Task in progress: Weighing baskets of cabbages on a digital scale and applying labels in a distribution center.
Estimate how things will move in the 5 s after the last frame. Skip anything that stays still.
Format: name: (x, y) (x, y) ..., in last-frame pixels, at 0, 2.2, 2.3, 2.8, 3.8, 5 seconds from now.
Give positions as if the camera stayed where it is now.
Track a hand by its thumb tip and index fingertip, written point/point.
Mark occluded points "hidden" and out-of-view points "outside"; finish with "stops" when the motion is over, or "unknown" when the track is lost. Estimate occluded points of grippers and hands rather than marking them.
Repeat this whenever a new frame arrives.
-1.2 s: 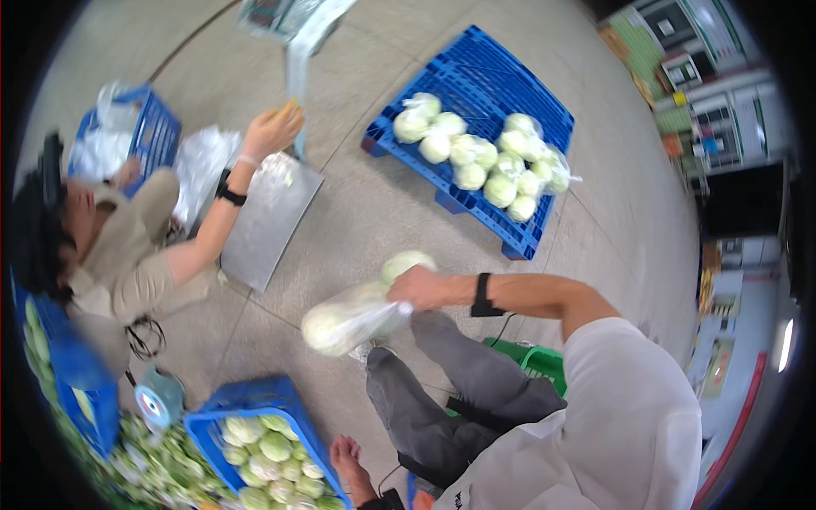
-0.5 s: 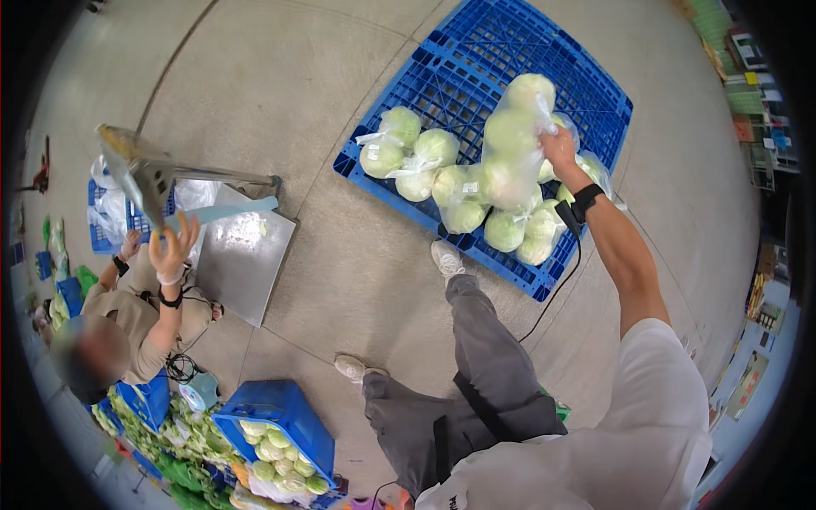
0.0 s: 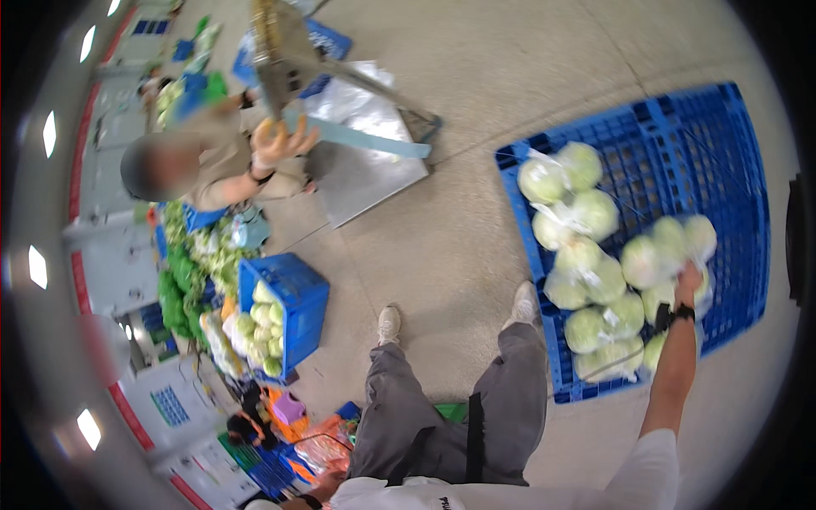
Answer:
left hand: (389, 478)/(392, 479) (366, 250)/(370, 240) (371, 242)/(375, 234) (372, 236)/(379, 232) (370, 235)/(377, 233) (365, 231)/(371, 230)
right hand: (688, 258)/(688, 261) (322, 248)/(317, 237) (327, 247)/(325, 235) (329, 243)/(332, 233) (339, 239)/(341, 230) (234, 279)/(226, 270)

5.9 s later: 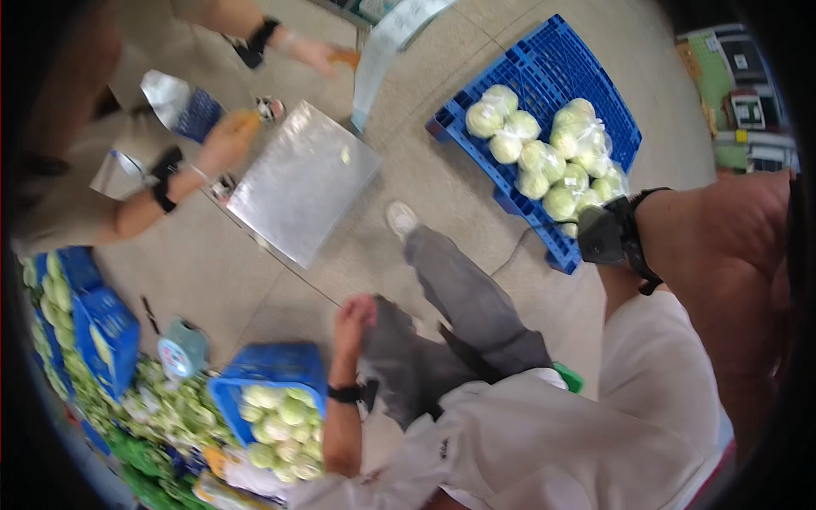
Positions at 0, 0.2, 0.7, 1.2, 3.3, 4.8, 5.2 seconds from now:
left hand: (365, 303)/(371, 301) (357, 365)/(359, 363) (369, 444)/(370, 442) (400, 467)/(402, 466) (431, 474)/(435, 471) (278, 460)/(281, 457) (228, 444)/(232, 441)

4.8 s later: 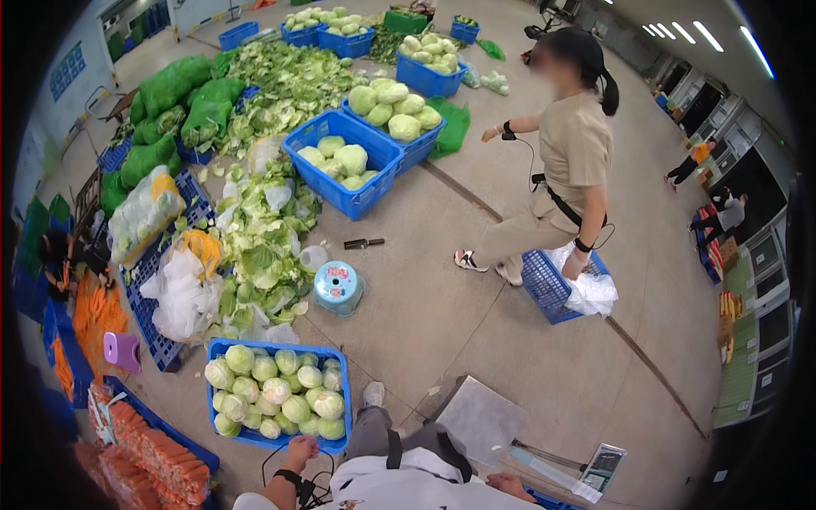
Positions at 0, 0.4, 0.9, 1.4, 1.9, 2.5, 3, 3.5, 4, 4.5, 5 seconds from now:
blue basket heaped with large cabbages: (394, 119) (394, 119) (394, 119) (394, 119) (394, 119) (394, 119) (394, 119) (394, 119) (431, 152) (456, 177) (458, 191)
left hand: (314, 442)/(316, 443) (321, 395)/(322, 397) (354, 327)/(354, 330) (405, 158)/(398, 142) (402, 162)/(394, 149) (361, 222)/(358, 226) (376, 191)/(366, 181) (381, 185)/(374, 186) (382, 185)/(376, 181) (380, 219)/(374, 214) (317, 327)/(314, 327)
right hand: (492, 482)/(489, 482) (502, 421)/(499, 423) (526, 350)/(520, 355) (514, 355)/(512, 359) (486, 310)/(482, 317) (480, 303)/(475, 305) (473, 304)/(470, 312) (456, 250)/(456, 256) (442, 179)/(445, 182) (454, 217)/(457, 217) (461, 243)/(464, 243)

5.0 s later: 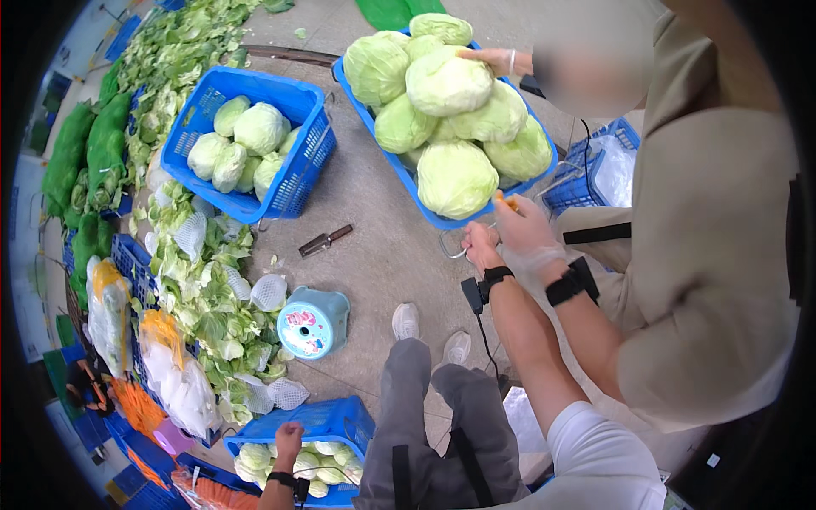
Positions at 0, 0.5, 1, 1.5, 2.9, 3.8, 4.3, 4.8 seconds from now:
blue basket heaped with large cabbages: (445, 125) (454, 135) (428, 132) (411, 147) (411, 147) (505, 212) (560, 295) (573, 318)
left hand: (305, 426)/(302, 424) (329, 468)/(330, 469) (352, 491)/(353, 490) (369, 495)/(371, 495) (318, 380)/(319, 375) (306, 433)/(304, 428) (350, 305)/(343, 285) (456, 216)/(454, 225)
right hand: (474, 226)/(479, 225) (495, 246)/(500, 246) (475, 245)/(480, 244) (443, 416)/(439, 391) (469, 259)/(464, 256) (465, 279)/(473, 274) (533, 382)/(532, 377) (532, 410)/(539, 407)

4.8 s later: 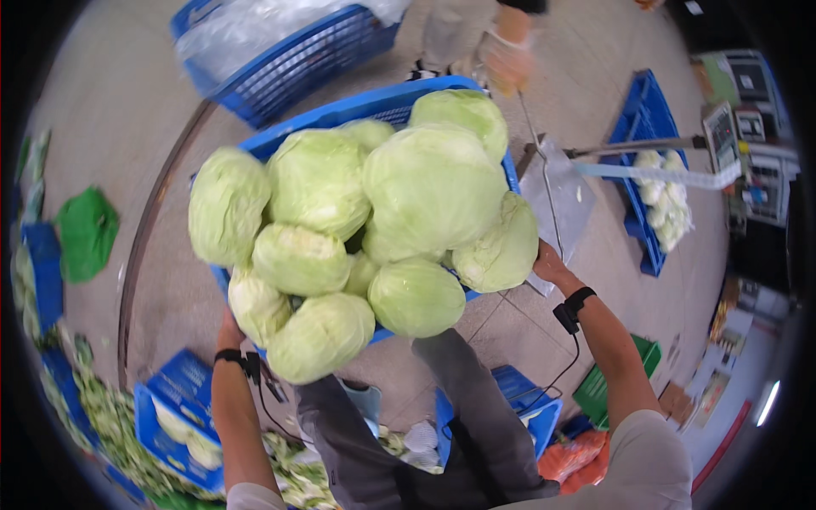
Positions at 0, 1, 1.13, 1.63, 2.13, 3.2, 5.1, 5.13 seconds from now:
blue basket heaped with large cabbages: (363, 223) (371, 218) (379, 220) (380, 219) (394, 202) (385, 200) (387, 220) (387, 220)
left hand: (234, 293)/(249, 288) (225, 296)/(221, 311) (229, 297)/(226, 310) (230, 291)/(231, 300) (207, 283)/(210, 299) (213, 286)/(215, 306) (204, 295)/(210, 292) (206, 293)/(212, 292)
right hand: (519, 255)/(522, 236) (491, 390)/(493, 377) (493, 404)/(488, 392) (603, 359)/(589, 351) (504, 192)/(494, 196) (504, 182)/(508, 190) (512, 361)/(522, 351) (521, 347)/(532, 337)

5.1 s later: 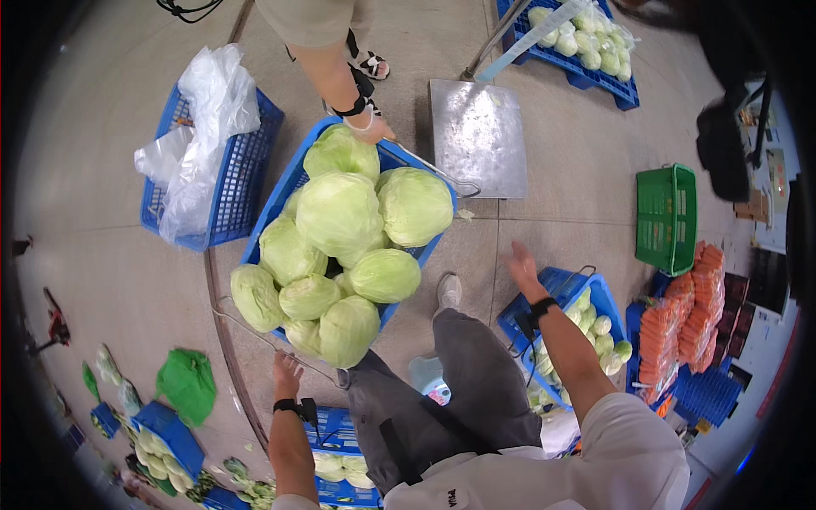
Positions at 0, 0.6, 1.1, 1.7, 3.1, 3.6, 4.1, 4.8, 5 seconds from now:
blue basket heaped with large cabbages: (343, 242) (343, 242) (343, 242) (343, 242) (424, 180) (431, 171) (411, 190) (436, 162) (448, 157)
left hand: (278, 353)/(284, 351) (280, 350)/(290, 352) (325, 422)/(323, 418) (411, 374)/(407, 370) (480, 257)/(480, 244) (345, 309)/(341, 309) (310, 265)/(321, 258) (328, 226)/(338, 216) (327, 204)/(338, 197)
right hand: (501, 258)/(510, 243) (534, 219)/(530, 218) (463, 200)/(466, 175) (446, 188)/(452, 186) (554, 180)/(554, 189) (566, 168)/(575, 171) (564, 167)/(573, 173) (577, 167)/(578, 176) (590, 182)/(591, 191)

